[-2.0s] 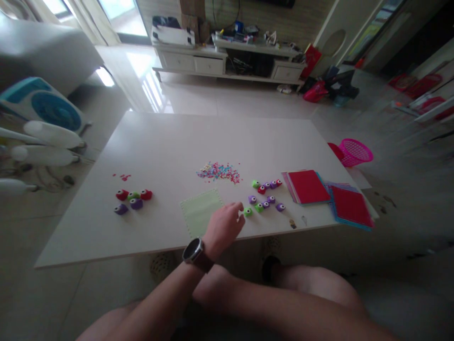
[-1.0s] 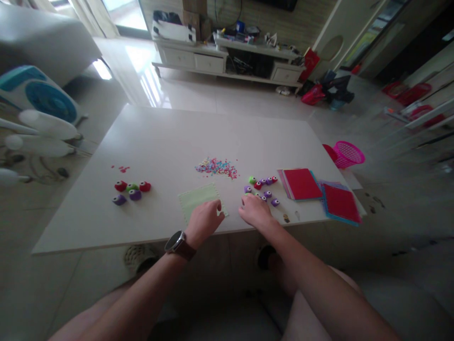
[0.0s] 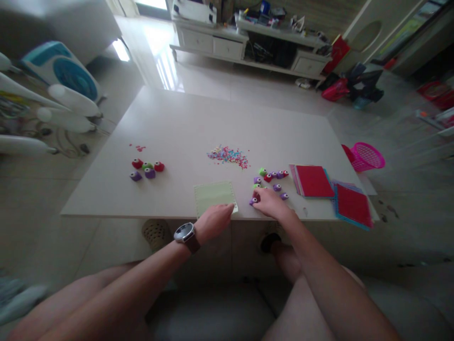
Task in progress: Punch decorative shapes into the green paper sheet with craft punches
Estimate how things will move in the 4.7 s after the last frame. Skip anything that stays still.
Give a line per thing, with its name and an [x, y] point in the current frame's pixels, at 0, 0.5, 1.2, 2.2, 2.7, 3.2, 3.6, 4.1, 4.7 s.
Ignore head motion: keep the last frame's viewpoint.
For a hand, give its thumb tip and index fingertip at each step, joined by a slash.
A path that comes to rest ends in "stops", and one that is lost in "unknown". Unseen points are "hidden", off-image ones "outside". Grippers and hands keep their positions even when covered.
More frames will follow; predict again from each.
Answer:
small purple craft punch: [253, 201] [243, 203] [243, 203] [240, 206] [238, 207] [238, 207] [238, 207] [238, 206] [245, 198]
left hand: [228, 214]/[231, 217] [228, 213]/[233, 214] [229, 212]/[234, 213] [231, 213]/[230, 211] [230, 213]/[227, 210] [238, 212]/[228, 210] [237, 215]/[228, 209] [243, 203]/[228, 208] [231, 206]/[226, 208]
right hand: [255, 203]/[253, 200] [245, 206]/[244, 204] [243, 206]/[244, 204] [241, 206]/[241, 204] [239, 207]/[239, 206] [237, 207]/[238, 206] [237, 207]/[238, 207] [235, 209]/[239, 206] [244, 197]/[244, 196]

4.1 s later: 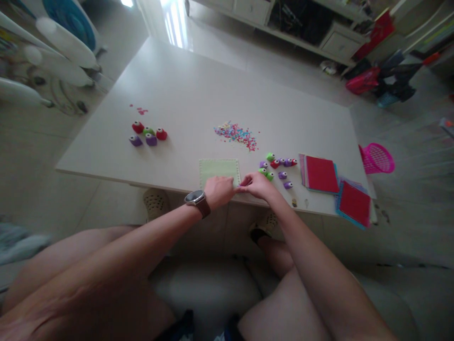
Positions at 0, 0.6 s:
small purple craft punch: [241, 188] [248, 181]
left hand: [246, 185]/[229, 189] [233, 186]/[228, 188]
right hand: [237, 191]/[241, 188] [247, 180]/[247, 179]

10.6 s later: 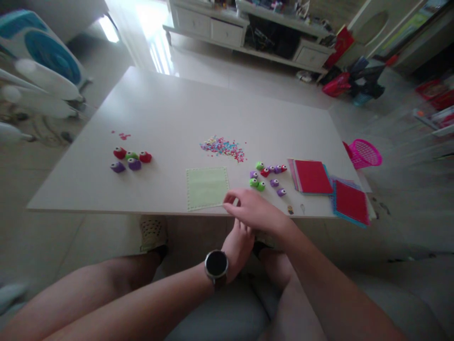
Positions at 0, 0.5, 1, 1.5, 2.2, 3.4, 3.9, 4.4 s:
small red craft punch: [265, 172] [263, 173] [266, 175] [253, 174] [237, 203] [234, 206] stops
left hand: [250, 234]/[251, 224] [252, 240]/[253, 233] [223, 211]/[227, 204] [216, 210]/[221, 211] [220, 206]/[222, 210] stops
right hand: [226, 210]/[226, 211] [260, 181]/[259, 181] [268, 178]/[264, 177] [255, 177]/[254, 176] [239, 203]/[238, 203] [237, 206]/[235, 205] [235, 206]/[236, 206] [231, 207]/[232, 207]

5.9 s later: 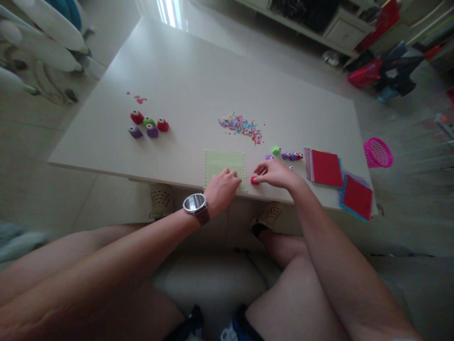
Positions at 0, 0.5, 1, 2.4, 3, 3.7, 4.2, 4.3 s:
light green paper sheet: [225, 170] [225, 169] [219, 165] [422, 201] [376, 199] [386, 204] stops
left hand: [234, 186]/[236, 189] [232, 184]/[234, 188] [228, 182]/[231, 186] [250, 199]/[253, 199] [253, 197]/[256, 198] [263, 205]/[268, 207] [263, 201]/[271, 201] [263, 201]/[271, 200]
right hand: [254, 183]/[252, 177] [263, 178]/[255, 176] [259, 173]/[250, 162] [389, 205]/[397, 208] [367, 202]/[375, 200] [311, 168]/[318, 162] [313, 170]/[315, 157] [314, 170]/[314, 157]

